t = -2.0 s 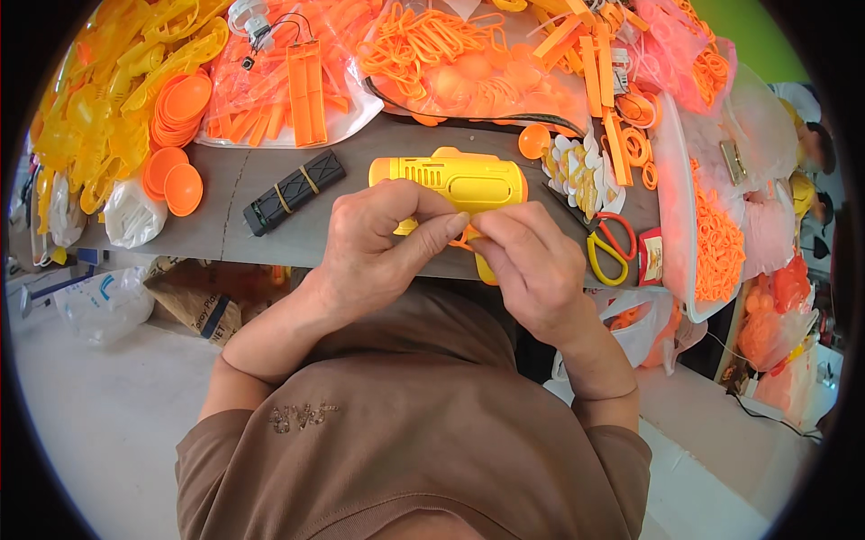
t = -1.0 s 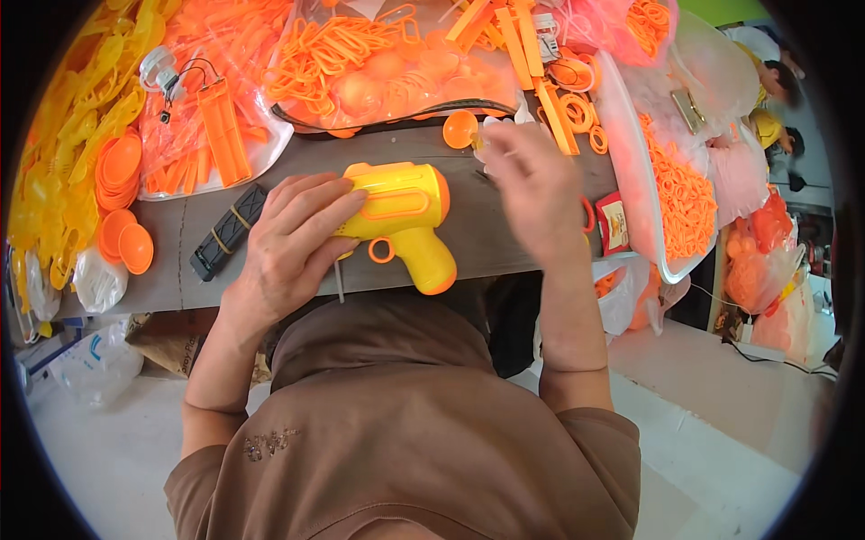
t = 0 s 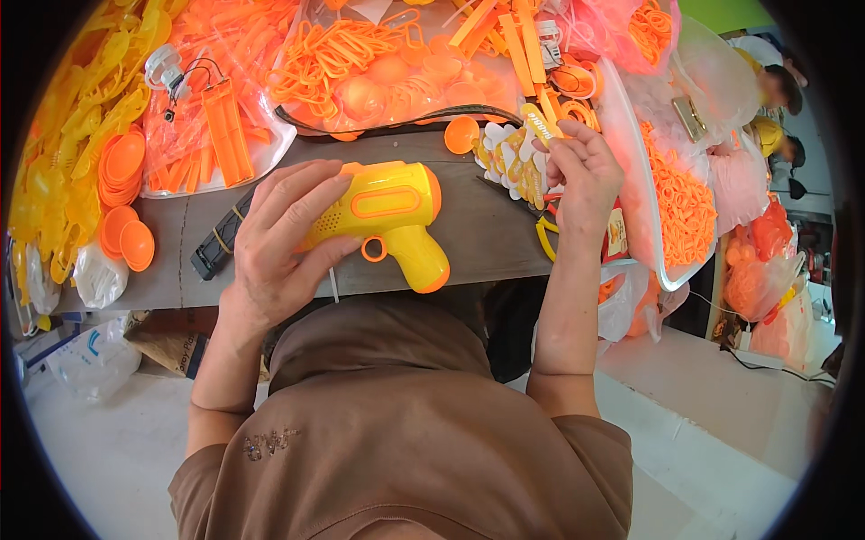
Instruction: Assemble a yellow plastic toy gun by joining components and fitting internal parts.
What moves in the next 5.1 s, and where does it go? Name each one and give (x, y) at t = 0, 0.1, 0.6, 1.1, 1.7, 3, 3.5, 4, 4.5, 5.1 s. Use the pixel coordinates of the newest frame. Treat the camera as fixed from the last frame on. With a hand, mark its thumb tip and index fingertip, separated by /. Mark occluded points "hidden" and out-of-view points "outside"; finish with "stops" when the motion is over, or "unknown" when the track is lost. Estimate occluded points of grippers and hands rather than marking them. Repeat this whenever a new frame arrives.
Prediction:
assembled yellow toy gun: (387, 209) (387, 209) (387, 209) (387, 209) (376, 214) (377, 210) (379, 208) (384, 218) (379, 318) (292, 353)
orange oval trim ring: (387, 202) (387, 202) hidden hidden (390, 199) (393, 199) (392, 202) (398, 214) (388, 348) (311, 367)
Bubble label sticker: (539, 126) (523, 133) (418, 206) (399, 300) (453, 187) (394, 199) (395, 201) (398, 214) (382, 352) (305, 371)
left hand: (350, 237)/(347, 178) (365, 229)/(360, 168) (419, 221)/(425, 196) (401, 316)/(405, 296) (346, 240)/(359, 204) (337, 242)/(375, 206) (335, 246)/(373, 210) (358, 252)/(354, 170) (378, 358)/(374, 277) (305, 394)/(298, 335)
right hand: (553, 141)/(558, 123) (542, 149)/(546, 129) (437, 229)/(447, 181) (428, 312)/(409, 307) (470, 197)/(472, 169) (419, 207)/(419, 168) (417, 190)/(411, 172) (432, 203)/(426, 158) (388, 354)/(368, 282) (312, 379)/(279, 297)

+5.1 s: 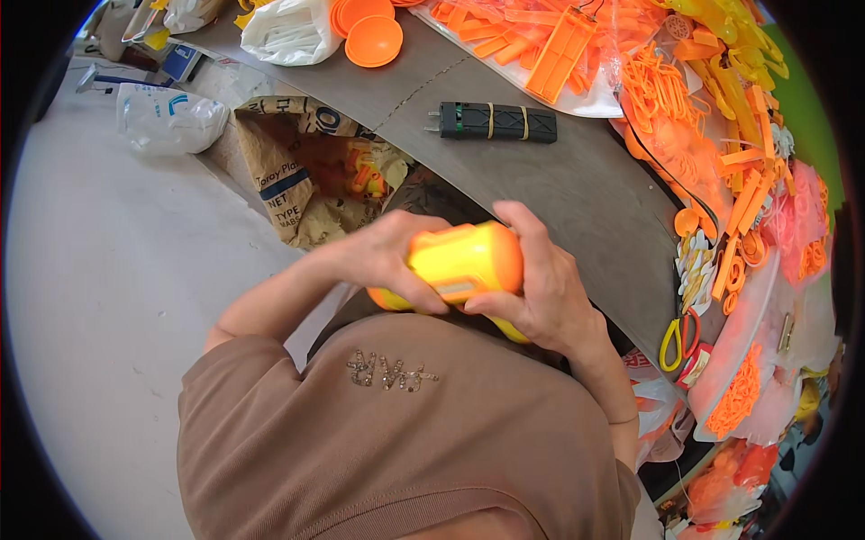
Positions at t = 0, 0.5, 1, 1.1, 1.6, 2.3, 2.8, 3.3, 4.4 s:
assembled yellow toy gun: (457, 265) (330, 204) hidden hidden hidden hidden hidden hidden hidden
left hand: (430, 308)/(453, 251) (336, 197)/(332, 192) (322, 167)/(311, 167) (324, 167)/(317, 165) (420, 187)/(416, 187) (500, 170)/(500, 162) (527, 176)/(531, 163) (547, 201)/(552, 191) (527, 175)/(527, 154)
right hand: (471, 304)/(506, 213) (537, 290)/(552, 236) (546, 290)/(564, 254) (561, 291)/(582, 263) (610, 281)/(625, 277) (607, 284)/(622, 285) (628, 291)/(636, 284) (694, 259)/(702, 251) (694, 115)/(687, 107)

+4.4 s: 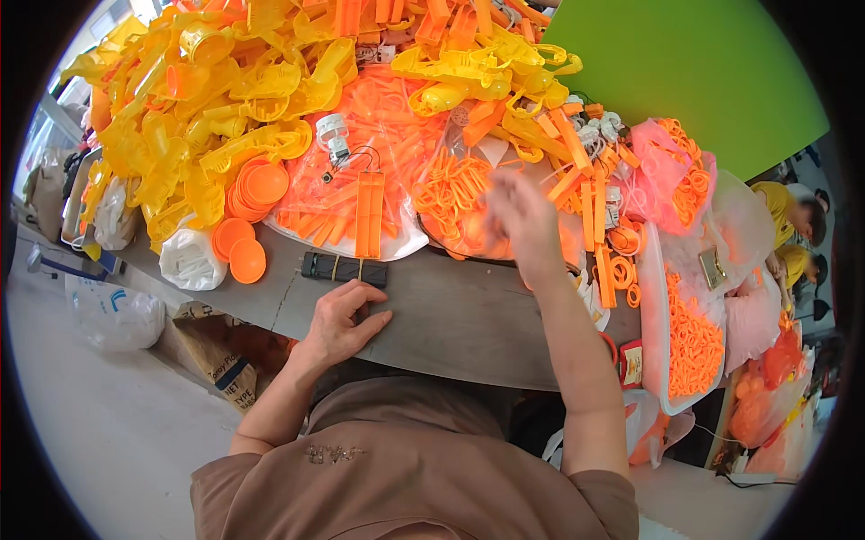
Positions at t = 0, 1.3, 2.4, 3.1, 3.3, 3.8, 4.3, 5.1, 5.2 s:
yellow gun half shell: hidden (561, 70) (471, 308) (473, 301) (471, 301) (471, 302) (470, 310) stops
orange battery compartment: hidden hidden (602, 215) (599, 195) (622, 187) (681, 150) (680, 207) (555, 214) (549, 209)
white motor unit with tube and wires: hidden hidden hidden hidden (608, 210) (621, 138) (548, 186) (488, 178) (488, 175)
left hand: (386, 318)/(380, 302) (379, 314)/(375, 307) (444, 287)/(445, 260) (443, 348)/(452, 282) (442, 346)/(451, 281) (448, 342)/(456, 282) (505, 218)/(547, 204) (472, 154)/(507, 149) (465, 140)/(506, 141)
right hand: (486, 198)/(483, 191) (567, 85)/(562, 78) (479, 346)/(490, 323) (586, 214)/(596, 210) (624, 193)/(618, 196) (702, 155)/(685, 155) (733, 227)/(688, 206) (585, 216)/(564, 214) (576, 213)/(559, 211)

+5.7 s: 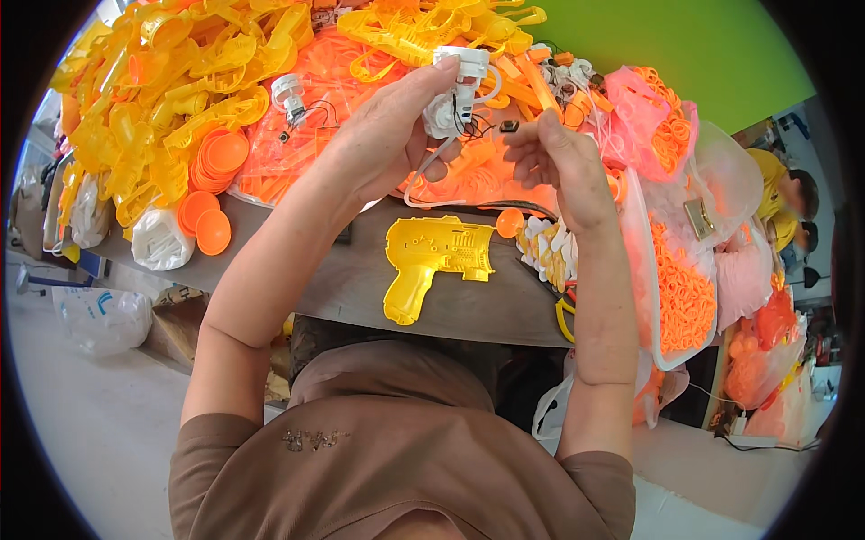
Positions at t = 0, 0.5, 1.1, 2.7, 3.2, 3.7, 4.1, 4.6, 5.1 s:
yellow gun half shell: (431, 254) (431, 254) (431, 254) (431, 254) (433, 270) (426, 267) (426, 266) (425, 266) (431, 274)
white motor unit with tube and wires: (457, 92) (472, 102) (469, 118) (466, 215) (456, 207) (456, 206) (457, 206) (458, 208) (470, 213)
left hand: (448, 58)/(479, 95) (475, 86)/(492, 102) (468, 101)/(482, 126) (465, 234)/(430, 228) (458, 225)/(440, 231) (456, 224)/(439, 231) (456, 224)/(442, 230) (457, 226)/(446, 227) (470, 231)/(452, 228)
right hand: (539, 117)/(508, 139) (505, 128)/(487, 159) (499, 158)/(486, 171) (464, 250)/(462, 257) (467, 245)/(471, 255) (461, 244)/(469, 254) (461, 246)/(468, 255) (462, 245)/(471, 257) (468, 242)/(472, 227)

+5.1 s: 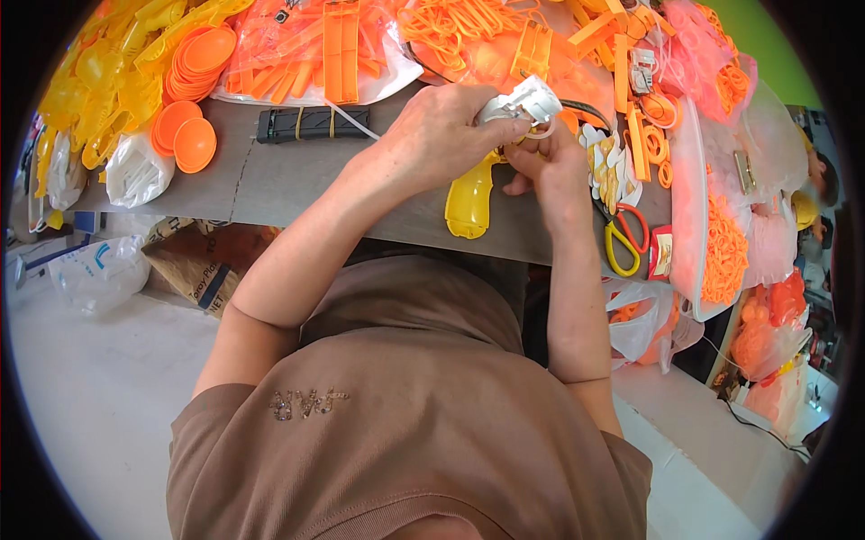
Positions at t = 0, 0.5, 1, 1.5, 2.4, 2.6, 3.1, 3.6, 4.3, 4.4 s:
yellow gun half shell: (476, 175) (486, 176) (480, 137) (480, 137) (480, 137) (480, 137) (480, 137) (480, 137) (482, 150) (486, 146)
orange battery compartment: (532, 51) (532, 51) (532, 51) (532, 51) (456, 115) (438, 133) (434, 141) (436, 131) (454, 127) (425, 190)
white motor unit with tube and wires: (522, 107) (520, 110) (513, 114) (543, 132) (544, 146) (541, 135) (525, 139) stops
left hand: (523, 128)/(496, 123) (518, 136)/(492, 123) (510, 137)/(490, 119) (497, 245)/(518, 193) (477, 97)/(489, 73) (422, 142)/(430, 106) (449, 149)/(466, 109) (453, 132)/(451, 98) (468, 132)/(457, 109) (469, 130)/(462, 105)
right hand: (513, 143)/(517, 126) (516, 181)/(521, 148) (547, 170)/(556, 137) (569, 137)/(567, 108) (582, 149)/(569, 117) (572, 142)/(563, 117) (542, 145)/(549, 125) (537, 147)/(548, 126) stops

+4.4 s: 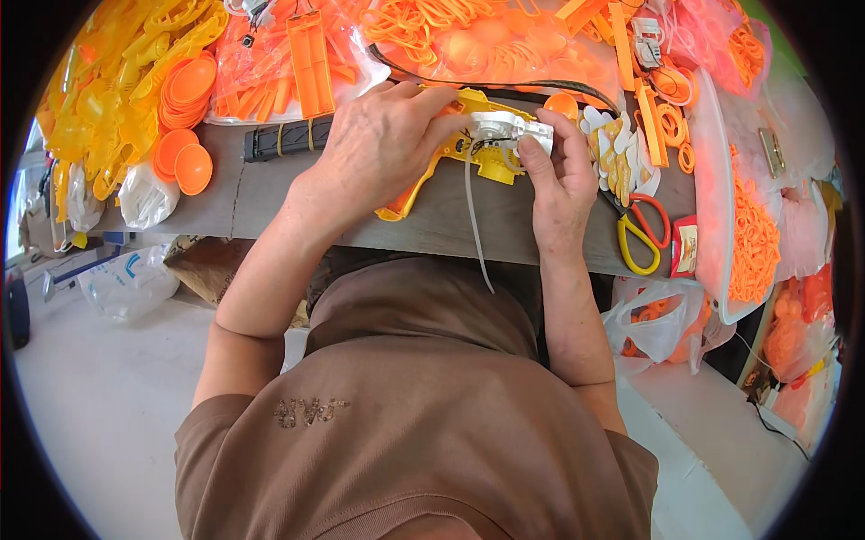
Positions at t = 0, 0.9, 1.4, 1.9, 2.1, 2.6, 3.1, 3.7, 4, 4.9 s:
yellow gun half shell: (454, 146) (456, 149) (441, 163) (452, 177) (452, 177) (452, 177) (453, 178) (426, 146) (418, 144) (496, 183)
orange battery compartment: (403, 197) (405, 141) (371, 222) (378, 249) (378, 249) (378, 249) (378, 221) (383, 202) (379, 202) (409, 242)
white motor unit with tube and wires: (511, 132) (500, 117) (483, 123) (477, 123) (478, 124) (473, 138) (466, 144) (435, 83) (428, 81) (514, 153)
left hand: (451, 128)/(443, 101) (441, 129)/(446, 95) (443, 139)/(432, 131) (447, 161)/(448, 154) (442, 163)/(443, 150) (433, 145)/(463, 104) (409, 141)/(441, 96) (413, 125)/(421, 61) (417, 126)/(415, 64) (474, 161)/(495, 131)
right hand: (522, 139)/(536, 115) (523, 119)/(517, 104) (472, 132)/(484, 111) (474, 119)/(495, 97) (477, 119)/(499, 95) (473, 147)/(495, 93) (482, 200)/(482, 100) (452, 147)/(478, 44) (446, 146)/(480, 44) (507, 200)/(528, 119)

